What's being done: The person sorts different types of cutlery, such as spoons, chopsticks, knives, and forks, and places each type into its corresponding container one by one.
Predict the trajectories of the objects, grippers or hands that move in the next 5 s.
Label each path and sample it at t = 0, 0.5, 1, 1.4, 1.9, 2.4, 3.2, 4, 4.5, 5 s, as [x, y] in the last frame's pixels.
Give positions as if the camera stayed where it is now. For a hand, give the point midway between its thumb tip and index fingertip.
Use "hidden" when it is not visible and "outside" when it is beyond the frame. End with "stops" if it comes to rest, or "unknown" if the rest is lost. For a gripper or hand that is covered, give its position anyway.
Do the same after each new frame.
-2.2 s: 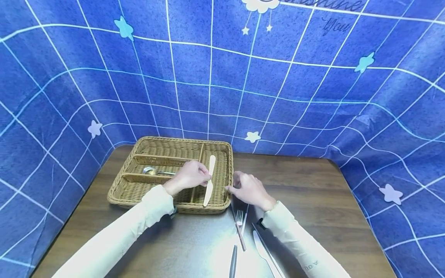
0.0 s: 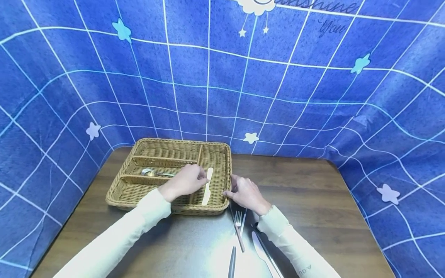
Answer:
white-handled metal chopstick: [268, 255] [268, 255] [268, 255] [268, 255] [268, 255] [268, 255] [268, 255] [270, 245] [273, 247] [274, 246]
left hand: [202, 182] [136, 162] [111, 181] [110, 185] stops
right hand: [222, 184] [222, 183] [223, 183] [222, 183] [244, 196] [263, 234] [270, 257] [272, 255] [276, 256] [276, 254]

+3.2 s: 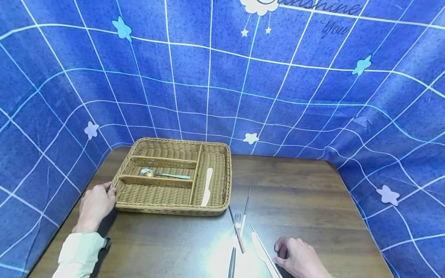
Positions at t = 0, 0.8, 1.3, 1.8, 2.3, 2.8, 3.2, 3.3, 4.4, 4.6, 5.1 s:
white-handled metal chopstick: [268, 254] [271, 247] [273, 248] [274, 248] [275, 247] [275, 238] [274, 224] [274, 221] [225, 202] [225, 202] [210, 193]
left hand: [108, 185] [108, 185] [108, 186] [108, 185] [108, 185] [108, 185] [109, 182] [112, 178] [214, 201] [210, 201] [195, 194]
right hand: [270, 258] [272, 256] [276, 257] [276, 255] [276, 254] [276, 247] [275, 230] [274, 227] [231, 207] [230, 207] [223, 188]

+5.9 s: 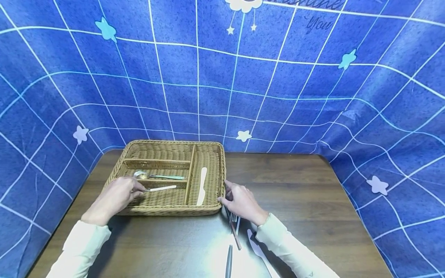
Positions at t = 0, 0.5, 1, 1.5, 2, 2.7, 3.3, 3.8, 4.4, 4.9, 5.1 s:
white-handled metal chopstick: [149, 191] [148, 195] [146, 199] [142, 199] stops
pale pink plastic knife: [261, 256] [261, 256] [261, 256] [261, 256] [261, 256] [261, 256] [261, 255] [265, 248] [269, 239] [263, 218] [249, 209]
left hand: [141, 193] [142, 197] [142, 197] [128, 183] [98, 191] stops
right hand: [216, 189] [216, 189] [216, 189] [216, 189] [216, 189] [246, 215] [255, 250] [266, 254] [270, 244] [263, 224] [251, 215]

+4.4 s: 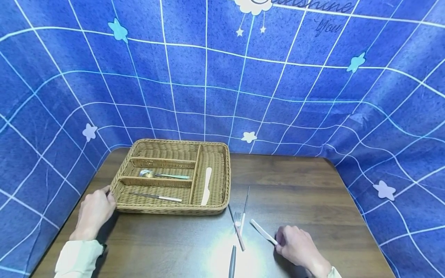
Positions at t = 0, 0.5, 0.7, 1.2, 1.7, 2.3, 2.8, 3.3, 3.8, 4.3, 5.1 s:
pale pink plastic knife: [273, 241] [267, 219] [254, 210] [223, 205] [222, 203] [218, 198] [208, 182] [213, 184] stops
right hand: [274, 246] [268, 225] [256, 217] [229, 210] [223, 206] [225, 192] [225, 187] stops

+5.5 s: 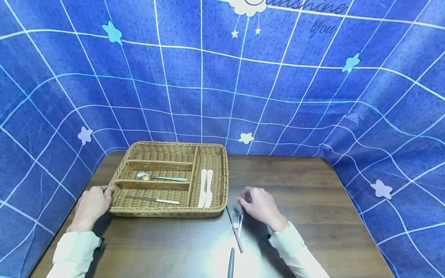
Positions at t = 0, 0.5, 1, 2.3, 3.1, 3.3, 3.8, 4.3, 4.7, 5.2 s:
white-handled metal chopstick: [242, 215] [244, 212] [242, 211] [243, 210] [254, 208] [259, 204] [246, 195] [219, 200] [218, 201] [175, 188]
left hand: [106, 186] [106, 186] [105, 186] [107, 186] [106, 187] [106, 186] [148, 169] [211, 198] [205, 199] [165, 187]
right hand: [235, 199] [240, 217] [239, 214] [241, 223] [256, 217] [259, 211] [248, 202] [225, 206] [220, 205] [221, 193]

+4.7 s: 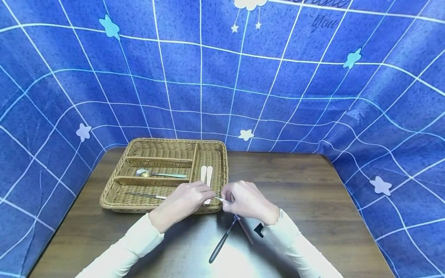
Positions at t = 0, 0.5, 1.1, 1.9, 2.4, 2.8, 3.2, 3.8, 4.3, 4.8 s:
white-handled metal chopstick: [218, 198] [175, 185] [153, 197] stops
pink-handled metal chopstick: [241, 224] [241, 224] [241, 224] [241, 224] [241, 224] [240, 224] [241, 222] [245, 218] [257, 205] [243, 195]
left hand: [205, 196] [164, 184] [145, 199] [146, 197] [107, 177] [103, 186] [103, 187] [102, 188] [103, 187] [136, 171]
right hand: [220, 202] [221, 190] [218, 192] [229, 197] [241, 204] [244, 227] [243, 234] [251, 232] [264, 221] [251, 206]

